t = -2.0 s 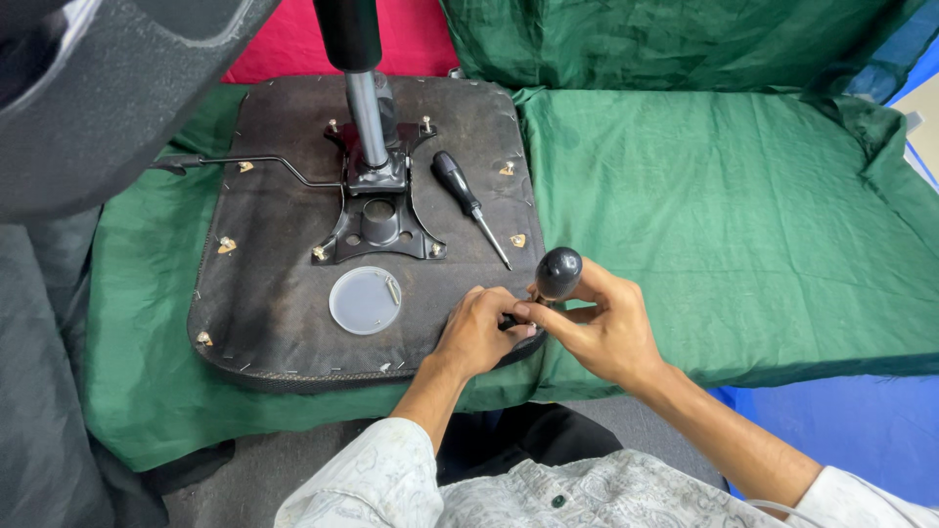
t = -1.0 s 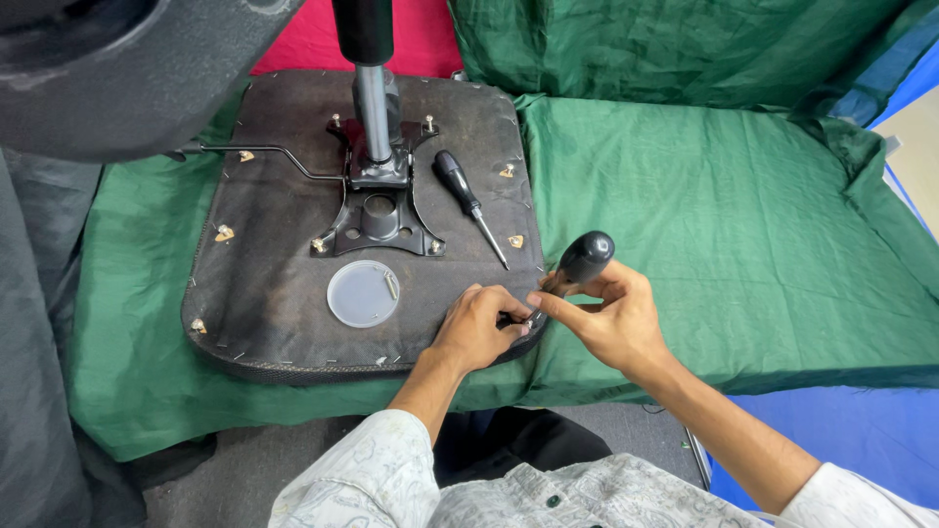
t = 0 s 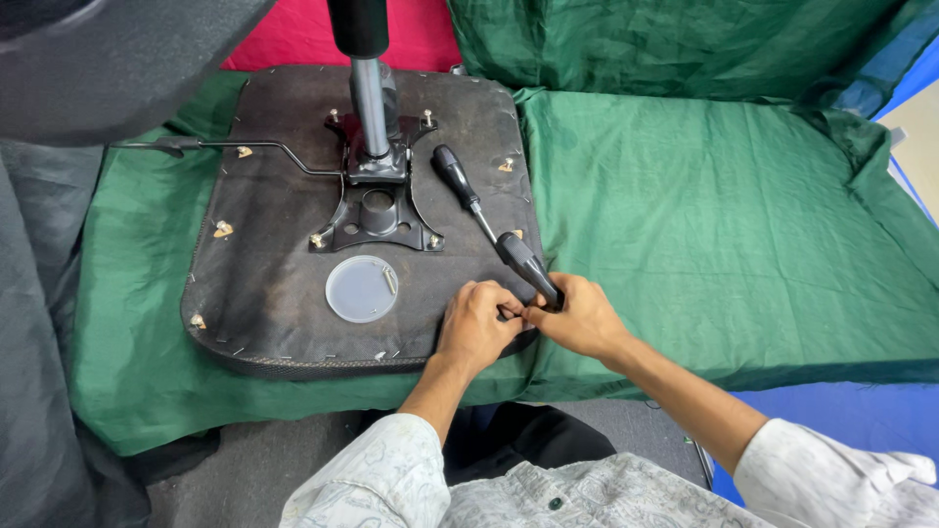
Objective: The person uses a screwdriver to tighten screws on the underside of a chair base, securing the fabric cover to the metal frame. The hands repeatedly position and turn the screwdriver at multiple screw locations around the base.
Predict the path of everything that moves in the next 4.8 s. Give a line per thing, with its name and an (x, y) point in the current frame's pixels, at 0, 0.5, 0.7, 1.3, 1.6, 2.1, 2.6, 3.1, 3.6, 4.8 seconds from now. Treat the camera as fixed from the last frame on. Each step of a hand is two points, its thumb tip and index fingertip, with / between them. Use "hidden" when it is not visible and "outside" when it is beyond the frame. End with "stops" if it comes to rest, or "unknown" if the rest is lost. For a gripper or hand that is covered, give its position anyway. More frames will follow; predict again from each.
large black-handled screwdriver: (537, 277) (549, 279) (547, 281) (548, 279) (548, 281) (546, 288) (560, 266) (580, 232) (579, 245) (542, 242)
right hand: (531, 314)/(546, 313) (534, 314)/(554, 313) (532, 314)/(549, 315) (535, 313)/(546, 308) (531, 320)/(548, 310) (539, 320)/(544, 319) (546, 287)/(547, 297) (552, 249)/(553, 251) (546, 264)/(548, 259) (531, 281)/(528, 264)

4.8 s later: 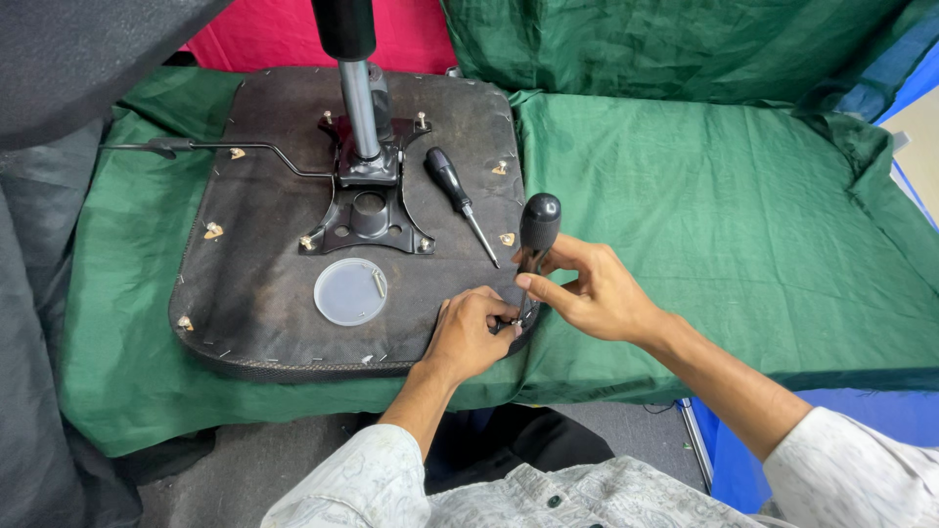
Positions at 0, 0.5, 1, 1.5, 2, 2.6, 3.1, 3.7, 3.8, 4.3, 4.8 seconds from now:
large black-handled screwdriver: (536, 243) (548, 249) (542, 254) (546, 245) (536, 283) (538, 279) (531, 275) (534, 275) (534, 275) (534, 273) (564, 211)
right hand: (524, 283)/(522, 265) (528, 287)/(523, 269) (524, 290)/(518, 269) (517, 286)/(532, 257) (534, 319)/(537, 312) (529, 322)/(542, 312) (531, 324)/(545, 309) (528, 324)/(544, 307) (529, 324)/(545, 307) (534, 323)/(556, 306) (550, 233)/(542, 236)

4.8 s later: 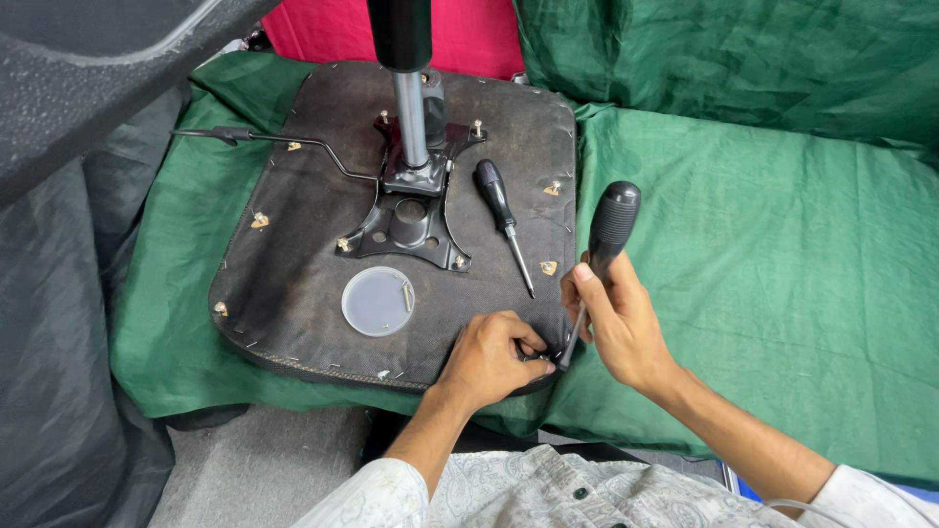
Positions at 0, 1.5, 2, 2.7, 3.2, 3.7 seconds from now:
large black-handled screwdriver: (603, 249) (640, 308) (620, 305) (558, 307) (571, 320) (562, 337)
right hand: (584, 272)/(576, 273) (608, 337)/(610, 308) (591, 336)/(587, 313) (535, 347)/(534, 330) (551, 352)/(541, 344) (550, 365)/(542, 348)

